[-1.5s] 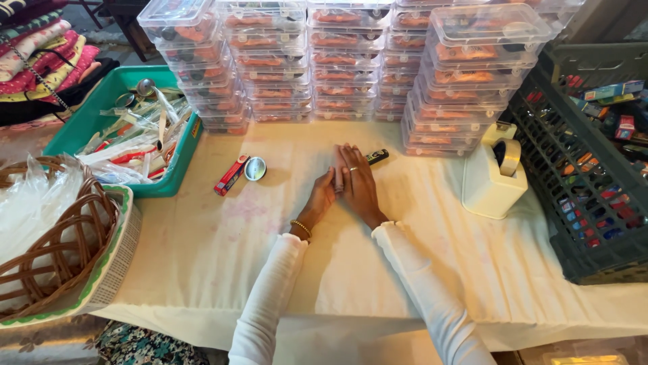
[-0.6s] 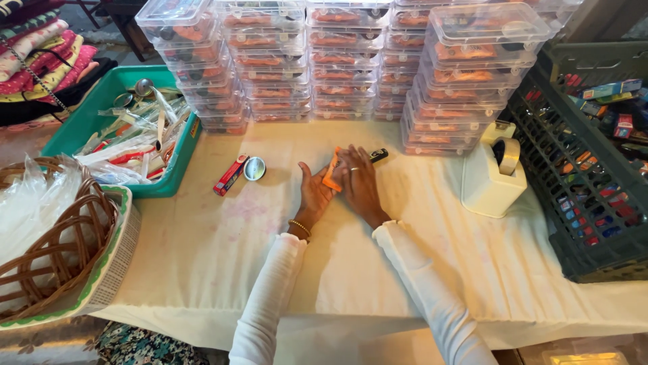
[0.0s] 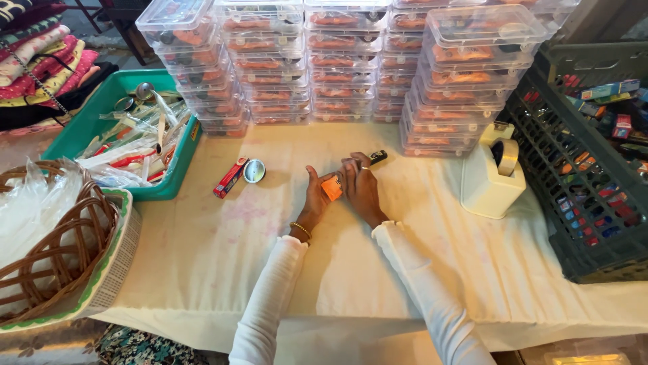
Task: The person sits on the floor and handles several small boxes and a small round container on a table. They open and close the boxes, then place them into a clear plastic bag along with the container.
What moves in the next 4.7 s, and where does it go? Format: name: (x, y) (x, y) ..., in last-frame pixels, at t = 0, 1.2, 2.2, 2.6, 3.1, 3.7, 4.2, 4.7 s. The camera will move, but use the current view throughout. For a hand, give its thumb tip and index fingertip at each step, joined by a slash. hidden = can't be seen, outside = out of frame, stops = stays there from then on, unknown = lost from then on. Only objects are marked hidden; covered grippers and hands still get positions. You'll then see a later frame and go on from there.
small orange packet: (331, 188) hidden (276, 169) stops
black tube with green cap: (376, 158) (356, 166) (342, 173) (340, 172) (339, 172) (337, 168) (346, 169) (334, 168)
left hand: (307, 167)/(342, 171) (302, 167)/(304, 164) (338, 170)/(337, 172) (330, 167)/(329, 167) (328, 164)/(324, 173) (332, 166)/(330, 162) (345, 172)/(347, 161) (319, 161)/(322, 156)
right hand: (345, 167)/(350, 155) (374, 157)/(365, 164) (349, 171)/(353, 163) (351, 173)/(353, 167) (349, 180)/(352, 162) (347, 181)/(350, 160) (349, 179)/(353, 160) (349, 173)/(353, 169)

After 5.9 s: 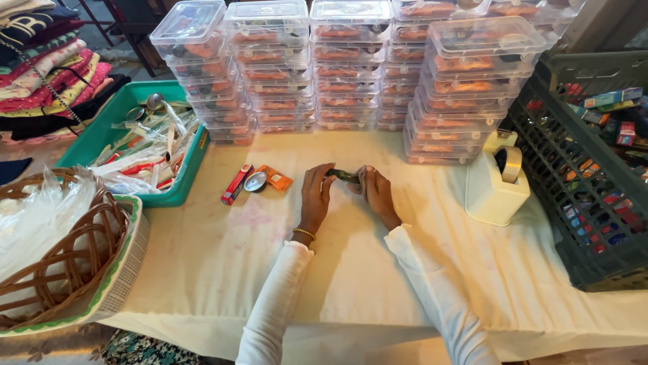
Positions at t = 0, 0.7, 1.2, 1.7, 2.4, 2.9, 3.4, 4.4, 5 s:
black tube with green cap: (344, 175) (327, 166) (367, 169) (376, 188) (371, 188) (346, 188) (343, 183) (368, 191) (383, 200)
pinkish-brown cloth scrap: (356, 185) (367, 163) (361, 166) (384, 181) (381, 184) (363, 189) (363, 189) (383, 188) (391, 189)
left hand: (333, 175)/(331, 166) (332, 174)/(333, 168) (357, 198)/(354, 171) (366, 201)/(368, 196) (361, 189)/(362, 193) (333, 179)/(337, 177) (330, 180)/(334, 176) (369, 199)/(368, 187) (379, 211)/(383, 200)
right hand: (371, 167)/(362, 178) (371, 165)/(369, 163) (362, 170)/(362, 163) (397, 163)/(379, 161) (393, 166)/(384, 168) (363, 179)/(364, 178) (357, 186)/(363, 180) (406, 171)/(389, 171) (407, 170)/(398, 173)

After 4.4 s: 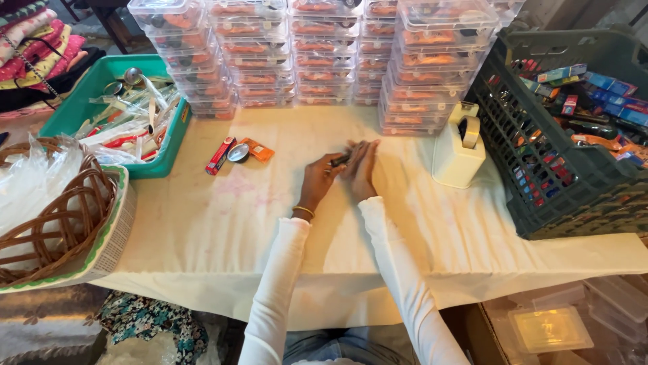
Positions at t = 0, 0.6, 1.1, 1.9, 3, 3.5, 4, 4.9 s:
black tube with green cap: (340, 159) (355, 168) (348, 161) (348, 157) (355, 143) (349, 141) (349, 144) (352, 159)
left hand: (341, 165)/(340, 154) (350, 176)/(353, 165) (339, 161)/(343, 166) (338, 173)/(334, 163) (322, 152)/(307, 137) (330, 168)/(335, 151) (336, 168)/(341, 153) (343, 173)/(340, 165)
right hand: (375, 140)/(361, 141) (378, 140)/(370, 143) (381, 137)/(373, 143) (353, 143)/(352, 145) (346, 137)/(344, 141) (345, 139)/(342, 146) (353, 136)/(352, 137) (370, 137)/(356, 148)

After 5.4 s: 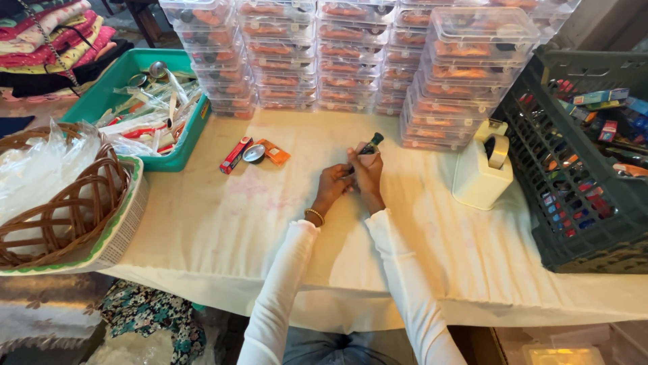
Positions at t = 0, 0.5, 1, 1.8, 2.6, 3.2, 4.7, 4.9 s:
black tube with green cap: (364, 152) (371, 169) (369, 162) (369, 172) (363, 148) (343, 161) (321, 163) (327, 162)
pinkish-brown cloth scrap: (369, 158) (379, 171) (379, 160) (377, 169) (363, 159) (349, 166) (335, 170) (343, 169)
left hand: (354, 175)/(355, 169) (352, 166)/(359, 181) (357, 178)/(355, 169) (363, 182)/(357, 180) (341, 163)/(332, 145) (340, 164)/(340, 152) (304, 149)/(308, 154) (311, 152)/(316, 154)
right hand: (355, 150)/(361, 150) (395, 146)/(388, 154) (368, 146)/(368, 150) (392, 146)/(385, 153) (345, 151)/(354, 152) (344, 167)/(350, 159) (320, 169)/(329, 159) (334, 163)/(337, 158)

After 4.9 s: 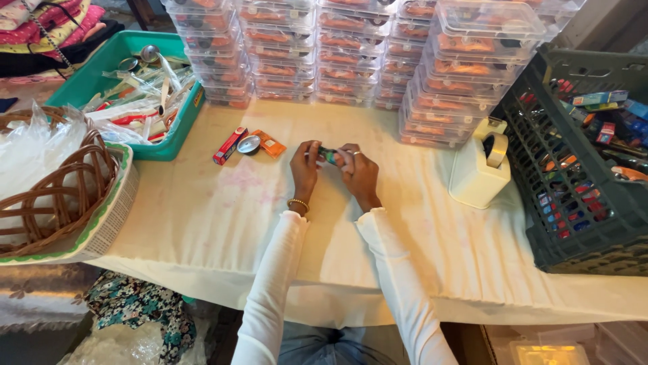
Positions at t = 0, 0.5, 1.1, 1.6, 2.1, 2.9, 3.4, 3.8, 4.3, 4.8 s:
black tube with green cap: (328, 155) (359, 148) (255, 133) (269, 131) stops
pinkish-brown cloth scrap: (346, 162) (370, 164) (412, 167) (411, 162) stops
clear plastic bag: hidden hidden hidden (29, 136) (218, 70) (352, 147) (347, 165) (345, 164) (341, 162) (336, 148)
left hand: (315, 144)/(320, 146) (331, 150)/(331, 140) (248, 142)/(245, 133) (17, 127)/(19, 124) (227, 92)/(223, 85) (316, 139)/(305, 129) (329, 151)/(328, 148) (325, 148)/(324, 145) (321, 150)/(318, 149) (309, 144)/(307, 142)
right hand: (338, 156)/(342, 151) (389, 138)/(367, 150) (360, 167)/(382, 146) (356, 164)/(363, 152) (353, 149)/(359, 145) (370, 150)/(371, 147) (369, 150)/(369, 149) (372, 149)/(373, 148) (359, 160)/(361, 153) (357, 161)/(366, 152)

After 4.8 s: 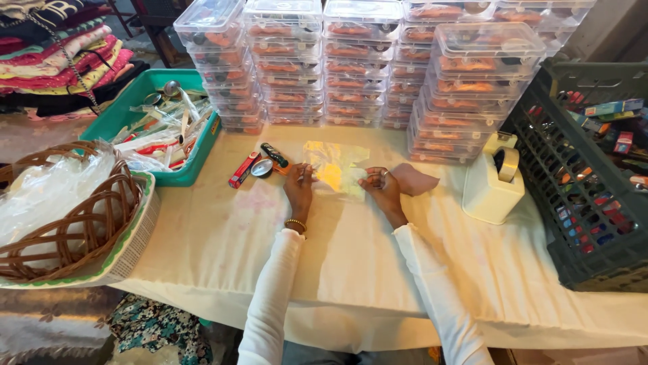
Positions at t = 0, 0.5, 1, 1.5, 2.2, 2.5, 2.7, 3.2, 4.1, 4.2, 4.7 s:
small orange packet: (283, 167) (283, 167) (283, 167) (283, 167) (283, 167) (283, 167) (283, 167) (283, 167) (320, 182) (325, 183) (347, 192)
black tube with green cap: (274, 155) (274, 155) (274, 155) (274, 155) (274, 155) (274, 155) (274, 155) (274, 155) (285, 150) (299, 144) (367, 161)
slim red and blue box: (244, 169) (244, 169) (244, 169) (244, 169) (244, 169) (244, 169) (244, 169) (244, 169) (262, 151) (282, 143) (336, 157)
small round tin: (262, 168) (262, 168) (262, 168) (262, 168) (262, 168) (262, 168) (262, 168) (262, 168) (258, 173) (283, 165) (358, 177)
clear plastic bag: (337, 169) (341, 178) (338, 175) (338, 169) (339, 181) (335, 178) (345, 191) (339, 188) (205, 166) (208, 165) (257, 166)
left hand: (311, 167)/(309, 165) (316, 168)/(315, 164) (310, 167)/(310, 160) (310, 165)/(306, 152) (325, 171)/(324, 152) (319, 171)/(317, 149) (324, 174)/(335, 155) (320, 173)/(332, 153) (175, 161)/(189, 139) (172, 162)/(187, 141) (244, 157)/(252, 148)
right hand: (359, 181)/(368, 172) (368, 176)/(377, 166) (362, 177)/(365, 177) (362, 179)/(348, 172) (358, 181)/(342, 182) (353, 183)/(339, 168) (341, 192)/(336, 171) (335, 200)/(336, 178) (249, 178)/(246, 162) (271, 169)/(272, 156) (346, 181)/(349, 169)

